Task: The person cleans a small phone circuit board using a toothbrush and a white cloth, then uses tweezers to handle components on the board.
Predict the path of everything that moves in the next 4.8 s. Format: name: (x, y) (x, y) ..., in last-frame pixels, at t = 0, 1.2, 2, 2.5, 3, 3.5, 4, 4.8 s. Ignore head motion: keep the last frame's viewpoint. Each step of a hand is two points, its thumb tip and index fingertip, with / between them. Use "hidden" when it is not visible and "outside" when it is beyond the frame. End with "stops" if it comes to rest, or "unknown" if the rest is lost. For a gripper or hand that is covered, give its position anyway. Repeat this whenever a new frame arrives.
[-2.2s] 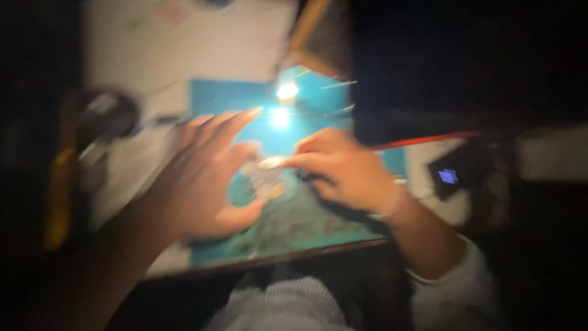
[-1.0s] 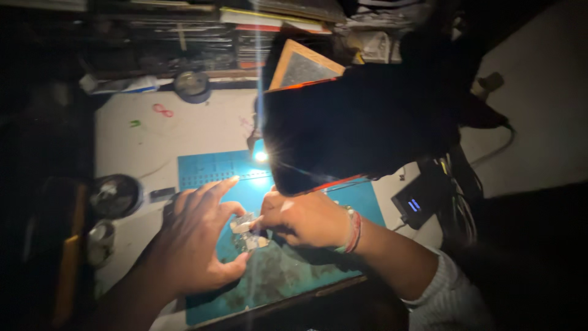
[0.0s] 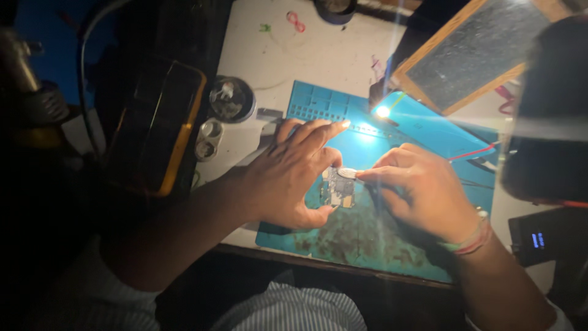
yellow and white toothbrush: (377, 177) (382, 175) (380, 177) (383, 177) (383, 180) (381, 184) (377, 185) (365, 186)
right hand: (380, 189)/(359, 178) (392, 187)/(366, 171) (391, 189)/(364, 175) (392, 190)/(370, 176) (393, 195)/(369, 181) (396, 197)/(368, 183) (390, 196)/(362, 185) (371, 202)/(346, 184)

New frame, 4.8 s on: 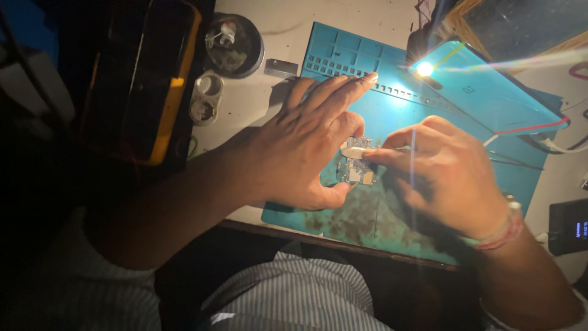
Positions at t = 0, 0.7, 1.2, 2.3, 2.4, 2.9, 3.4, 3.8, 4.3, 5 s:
yellow and white toothbrush: (388, 157) (391, 162) (386, 165) (400, 167) (400, 170) (401, 180) (397, 179) (384, 179) (389, 178) (410, 185)
left hand: (343, 189)/(350, 133) (343, 190)/(351, 131) (331, 192)/(353, 134) (339, 173)/(345, 133) (341, 175)/(343, 134) (328, 176)/(338, 140) (334, 173)/(342, 140) (332, 177)/(339, 139) (326, 178)/(333, 140) (330, 183)/(343, 137)
right hand: (393, 177)/(365, 155) (408, 188)/(365, 166) (389, 184)/(369, 171) (408, 187)/(380, 164) (407, 190)/(381, 169) (398, 203)/(376, 179) (391, 199)/(371, 176) (388, 199)/(362, 172) (389, 197)/(362, 166) (401, 194)/(384, 180)

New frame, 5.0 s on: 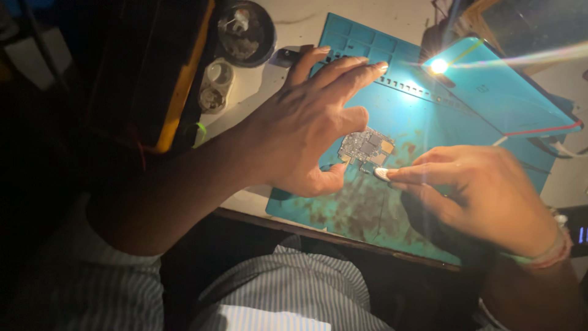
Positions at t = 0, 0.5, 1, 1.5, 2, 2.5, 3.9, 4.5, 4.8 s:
yellow and white toothbrush: (418, 181) (411, 181) (398, 176) (395, 175) (390, 174) (392, 169) (428, 158) (406, 153) (398, 156)
right hand: (409, 190)/(392, 176) (403, 187)/(380, 169) (393, 185)/(365, 165) (391, 190)/(365, 168) (380, 182)/(358, 162) (379, 171)/(361, 155) (429, 173)/(435, 159) (423, 169)/(406, 153) (412, 174)/(392, 156)

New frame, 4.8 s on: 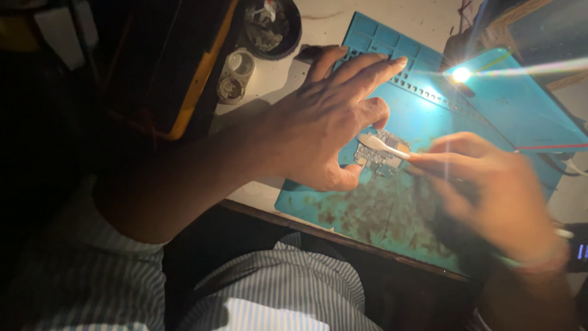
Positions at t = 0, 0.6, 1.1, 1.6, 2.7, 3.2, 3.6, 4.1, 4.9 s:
yellow and white toothbrush: (415, 160) (413, 166) (408, 168) (419, 160) (434, 155) (463, 151) (440, 154) (445, 160) (437, 169)
right hand: (429, 179)/(410, 160) (427, 185)/(409, 166) (421, 186)/(403, 169) (435, 178)/(416, 158) (453, 166)/(437, 154) (476, 163)/(466, 149) (457, 167)/(442, 150) (455, 172)/(446, 157) (447, 179)/(436, 168)

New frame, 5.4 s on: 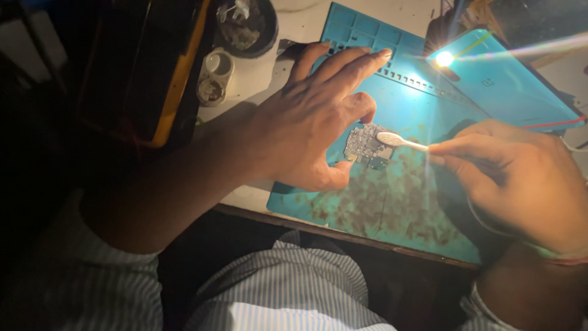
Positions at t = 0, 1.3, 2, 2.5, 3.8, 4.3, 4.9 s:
yellow and white toothbrush: (434, 151) (408, 149) stops
right hand: (445, 163)/(434, 149) (505, 209)/(509, 194) (553, 257)/(574, 243) (486, 228)/(502, 213) (431, 166)/(407, 142) (434, 169)/(410, 147) (440, 170)/(414, 143)

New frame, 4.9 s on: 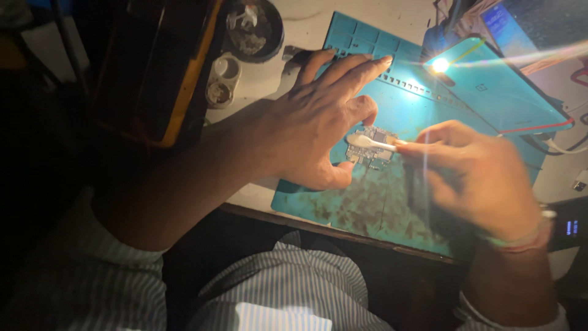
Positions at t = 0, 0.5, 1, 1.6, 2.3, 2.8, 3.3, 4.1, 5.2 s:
yellow and white toothbrush: (404, 150) (413, 148) (432, 149) (435, 144) (403, 156) (415, 158) (427, 158) (431, 154) (441, 126)
right hand: (437, 169)/(412, 143) (428, 171)/(407, 147) (441, 165)/(423, 143) (441, 157)/(425, 138) (432, 181)/(405, 155) (434, 177)/(412, 154) (438, 171)/(419, 152) (453, 169)/(426, 148) (443, 140)/(445, 119)

